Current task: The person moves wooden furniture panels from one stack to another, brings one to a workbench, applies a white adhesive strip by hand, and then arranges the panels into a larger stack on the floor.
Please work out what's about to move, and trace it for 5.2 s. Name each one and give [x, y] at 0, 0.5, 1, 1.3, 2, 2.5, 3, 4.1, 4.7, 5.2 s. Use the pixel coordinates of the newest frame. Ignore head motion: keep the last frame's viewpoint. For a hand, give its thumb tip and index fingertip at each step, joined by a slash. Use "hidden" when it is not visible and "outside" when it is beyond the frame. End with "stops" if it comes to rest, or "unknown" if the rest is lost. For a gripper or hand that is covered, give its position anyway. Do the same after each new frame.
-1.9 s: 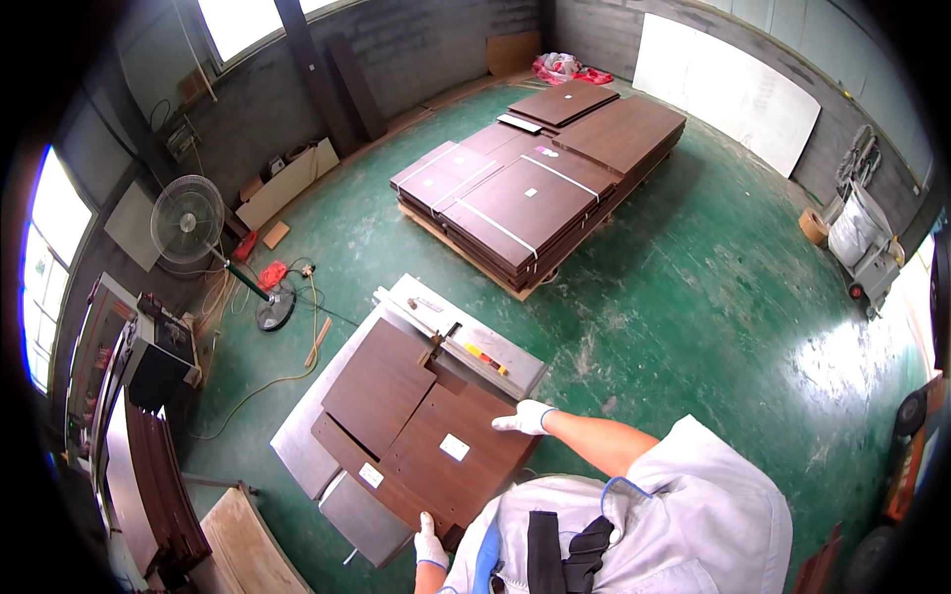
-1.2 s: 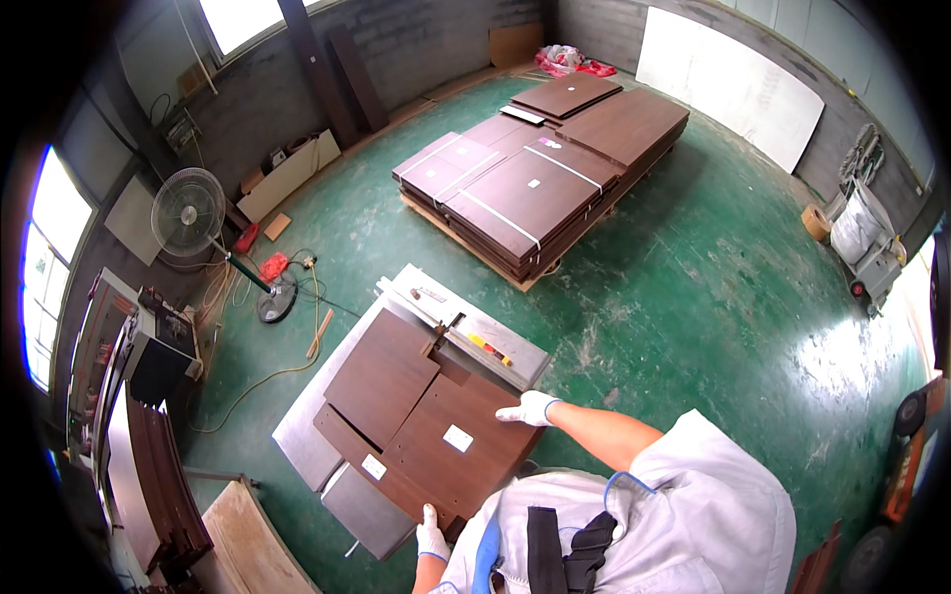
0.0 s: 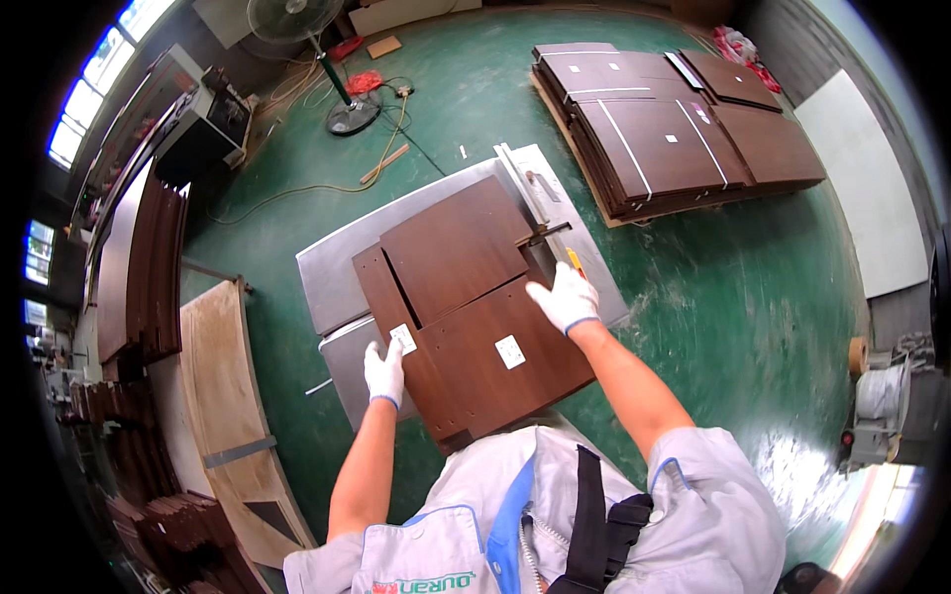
stack of brown wooden panels: [470, 312] [470, 310] [469, 314] [473, 312] [486, 328] stops
white plastic strap: [318, 388] [318, 388] [318, 388] [318, 388] [318, 388] [355, 351] [522, 196] [414, 272] [469, 332] [459, 239]
left hand: [396, 341]/[374, 342] [397, 317]/[391, 315] [387, 346]/[384, 344] [428, 408]/[428, 412] [447, 427]/[444, 427] [307, 343]/[317, 344] [443, 229]/[452, 197] [243, 356]/[241, 346] [398, 346]/[396, 337] [407, 336]/[403, 326]
right hand: [531, 289]/[561, 269] [503, 253]/[521, 230] [520, 283]/[542, 267] [559, 357]/[571, 363] [578, 380]/[587, 376] [623, 322]/[631, 319] [543, 165]/[528, 153] [578, 207]/[577, 216] [539, 261]/[559, 245] [539, 262]/[556, 244]

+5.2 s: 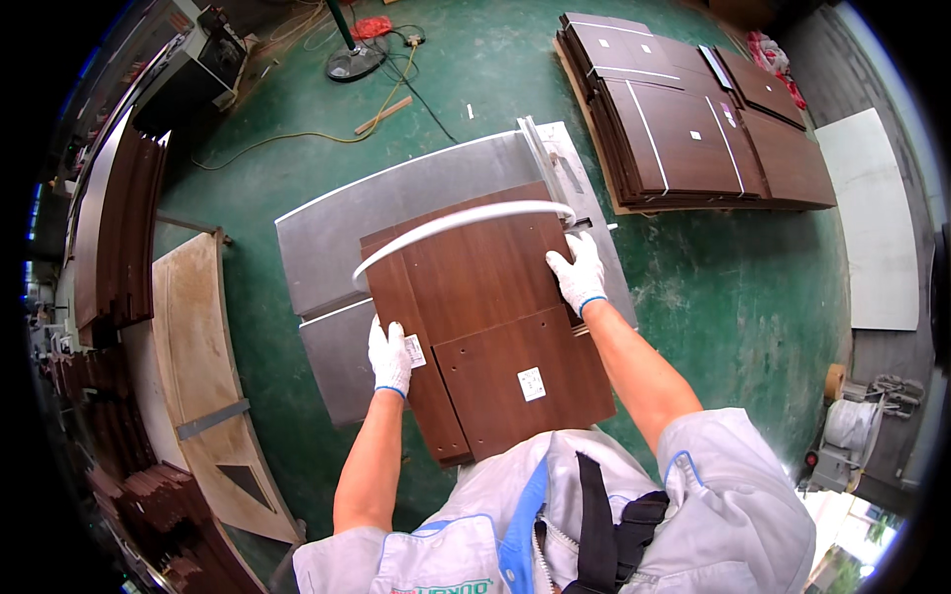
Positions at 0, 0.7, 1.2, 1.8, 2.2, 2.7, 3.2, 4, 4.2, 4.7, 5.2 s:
stack of brown wooden panels: [487, 321] [483, 323] [491, 325] [491, 332] [489, 328] [458, 262] [448, 193] stops
white plastic strap: [461, 218] [456, 244] [466, 244] [465, 244] [462, 248] [431, 175] [420, 121] stops
white plastic strap: hidden hidden hidden hidden [333, 308] [333, 308] [333, 308] [519, 194] [522, 213] [455, 241] [446, 264]
left hand: [393, 324]/[388, 311] [384, 330]/[384, 322] [423, 421]/[421, 410] [424, 419]/[419, 409] [442, 441]/[451, 430] [420, 367]/[421, 366] [348, 349]/[354, 347] [423, 233]/[430, 209] [326, 273]/[324, 233] [208, 344]/[202, 317] [221, 382]/[212, 359]
right hand: [548, 257]/[567, 237] [543, 271]/[568, 240] [581, 393]/[599, 366] [580, 390]/[595, 367] [595, 397]/[589, 391] [567, 333]/[564, 333] [558, 288]/[565, 303] [628, 158]/[625, 139] [702, 187]/[702, 183] [631, 198]/[626, 196] [614, 196]/[613, 196]

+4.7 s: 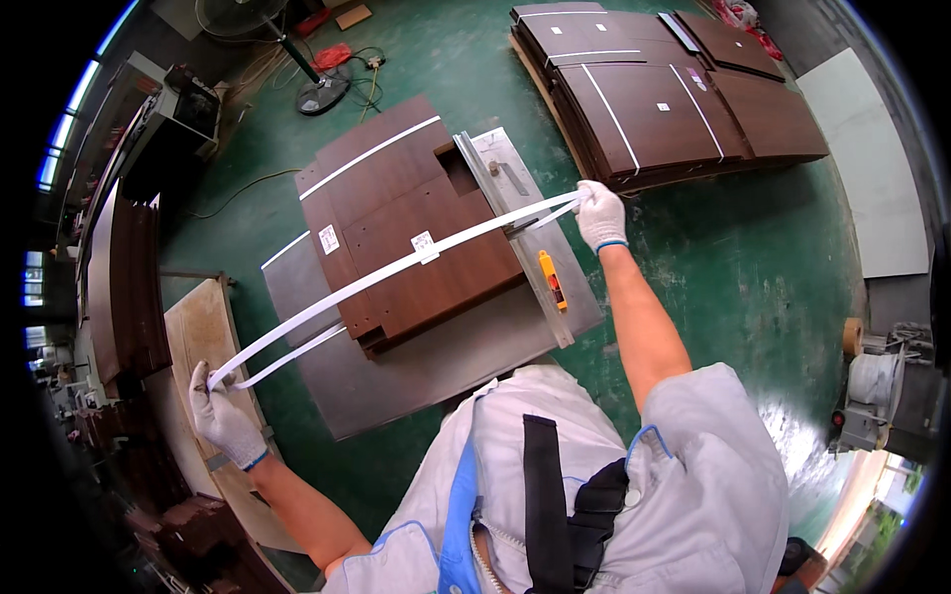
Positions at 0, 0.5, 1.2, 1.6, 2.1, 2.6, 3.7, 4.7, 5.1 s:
white plastic strap: [398, 266] [396, 289] [372, 297] [375, 292] [390, 281] [437, 270] [328, 360] stops
left hand: [211, 382]/[204, 361] [227, 411]/[218, 393] [233, 400]/[230, 387] [251, 392]/[249, 381] [264, 373]/[265, 365] [316, 363]/[316, 358] [242, 327]/[246, 326] [176, 110]/[179, 112] [153, 147]/[155, 151]
right hand: [581, 187]/[577, 187] [562, 189]/[563, 189] [518, 217]/[521, 221] [533, 205]/[536, 214] [534, 200]/[541, 200] [507, 241]/[527, 216] [358, 248]/[397, 233] [289, 148]/[301, 149] [254, 65]/[259, 66]

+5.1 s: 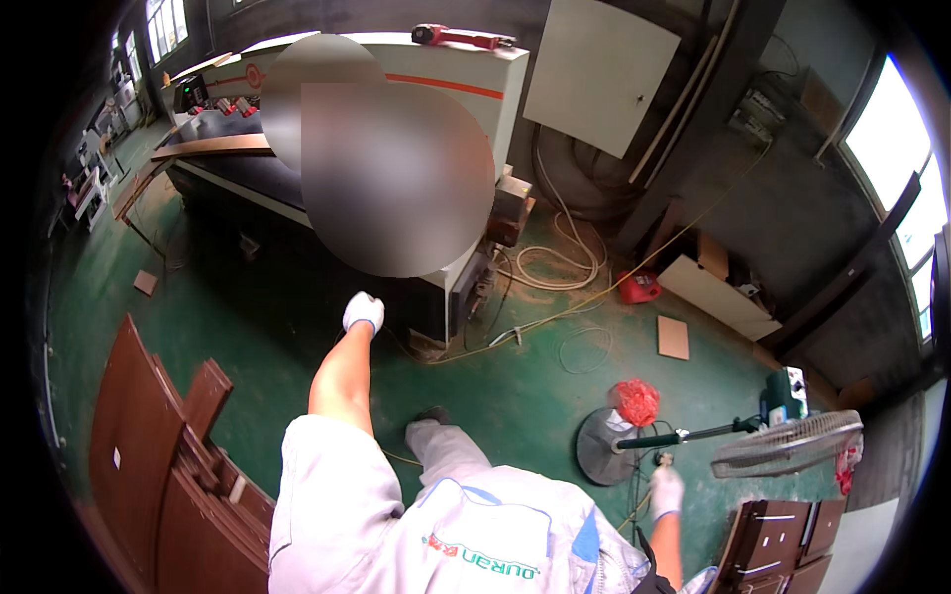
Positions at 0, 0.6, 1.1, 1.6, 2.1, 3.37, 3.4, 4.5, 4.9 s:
marker pen: hidden [367, 183] [752, 387] hidden hidden hidden hidden hidden hidden
black marker cap: hidden hidden [689, 381] outside hidden hidden hidden hidden hidden
left hand: [385, 301]/[379, 303] [358, 227]/[351, 228] [595, 378]/[597, 366] outside outside outside outside outside outside
right hand: [656, 480]/[656, 481] [577, 527]/[590, 530] [575, 526]/[584, 519] outside outside outside outside outside outside

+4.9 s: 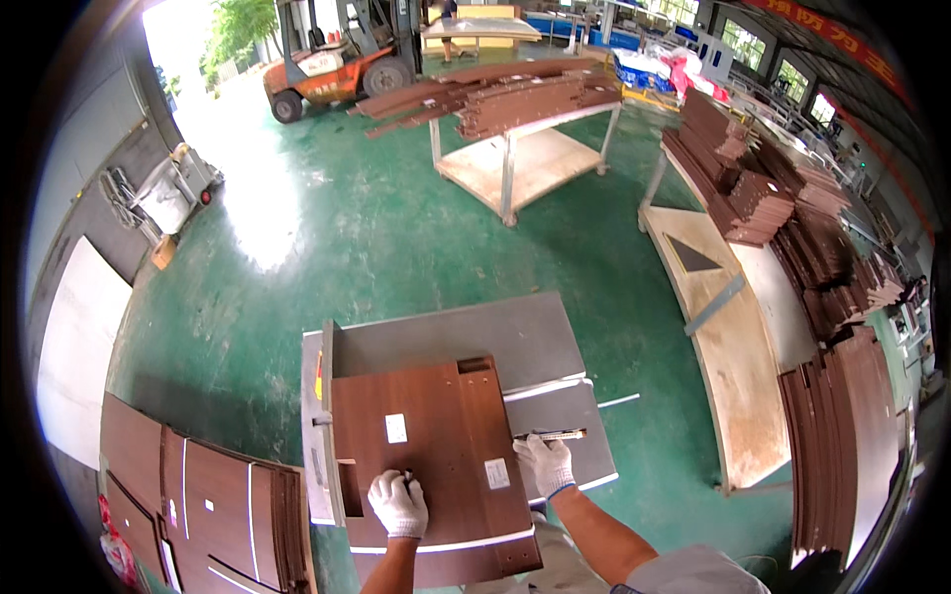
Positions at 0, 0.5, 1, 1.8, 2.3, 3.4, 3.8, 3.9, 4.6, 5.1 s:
stack of brown wooden panels: [431, 468] [431, 468] [431, 468] [431, 468] [431, 468] [431, 468] [449, 460] [432, 465] [490, 507] [494, 508]
white plastic strap: [446, 546] [446, 546] [446, 546] [446, 546] [446, 546] [446, 546] [453, 532] [445, 534] [510, 586] [514, 581]
marker pen: [551, 435] [549, 393] [543, 398] [566, 473] [418, 489] [321, 475] stops
black marker cap: [407, 477] [416, 469] [412, 469] [413, 472] [387, 528] [321, 498] stops
left hand: [412, 482]/[405, 478] [417, 481]/[406, 476] [414, 482]/[405, 477] [416, 479]/[409, 475] [419, 520]/[408, 513] [345, 501]/[338, 497] [358, 500]/[357, 504] [368, 514]/[368, 524] [435, 546]/[438, 547] [433, 544]/[438, 551]
right hand: [534, 437]/[531, 435] [524, 395]/[524, 392] [523, 401]/[522, 398] [547, 482]/[538, 479] [429, 487]/[426, 483] [555, 514]/[568, 507] [547, 497]/[562, 503] [531, 492]/[544, 493] [581, 484]/[563, 491] [580, 482]/[570, 490]

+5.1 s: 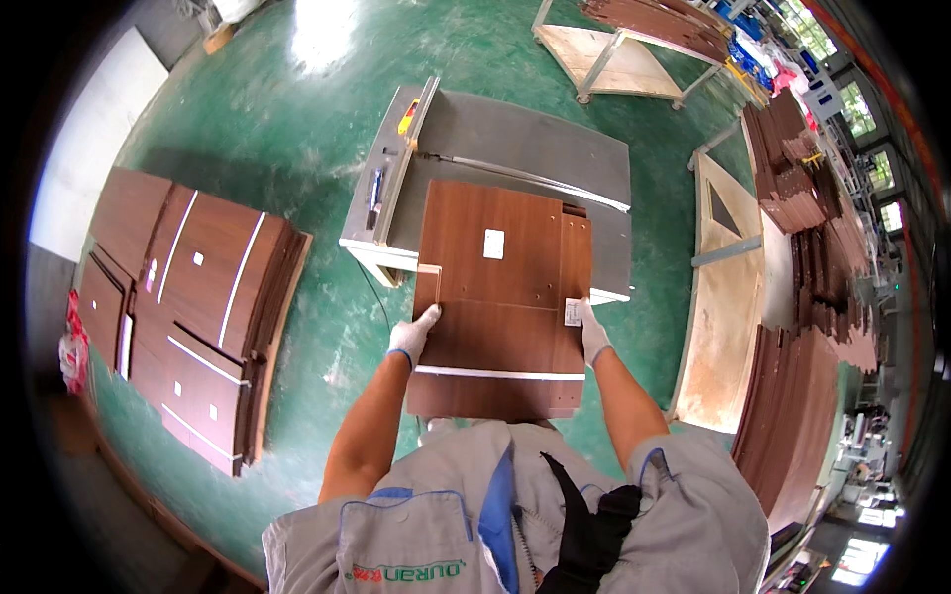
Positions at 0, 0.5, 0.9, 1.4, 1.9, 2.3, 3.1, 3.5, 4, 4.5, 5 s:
stack of brown wooden panels: [501, 297] [487, 255] [474, 243] [464, 259] [476, 224] [476, 224] [476, 224] [476, 224] [476, 224] [485, 223] [478, 218]
white plastic strap: [498, 374] [475, 321] [462, 317] [453, 345] [466, 309] [466, 309] [466, 309] [466, 309] [466, 309] [466, 312] [465, 304]
white plastic strap: [594, 196] [594, 196] [594, 196] [586, 219] [558, 86] [469, 110] [520, 131] [538, 128] [512, 160] [509, 170] [508, 166]
left hand: [436, 310]/[430, 328] [417, 262]/[415, 266] [404, 277]/[396, 280] [373, 285]/[361, 293] [482, 195]/[497, 174] [325, 141]/[324, 135] [369, 145]/[371, 141] [396, 162]/[400, 156] [418, 123]/[422, 120] [468, 152]/[462, 155] [465, 156]/[462, 138]
right hand: [586, 298]/[567, 312] [559, 315]/[550, 333] [544, 308]/[532, 330] [615, 227]/[621, 251] [516, 162]/[519, 160] [613, 133]/[612, 120] [695, 189]/[694, 184] [694, 196]/[693, 191] [604, 199]/[605, 191] [535, 203]/[570, 208] [549, 199]/[562, 208]

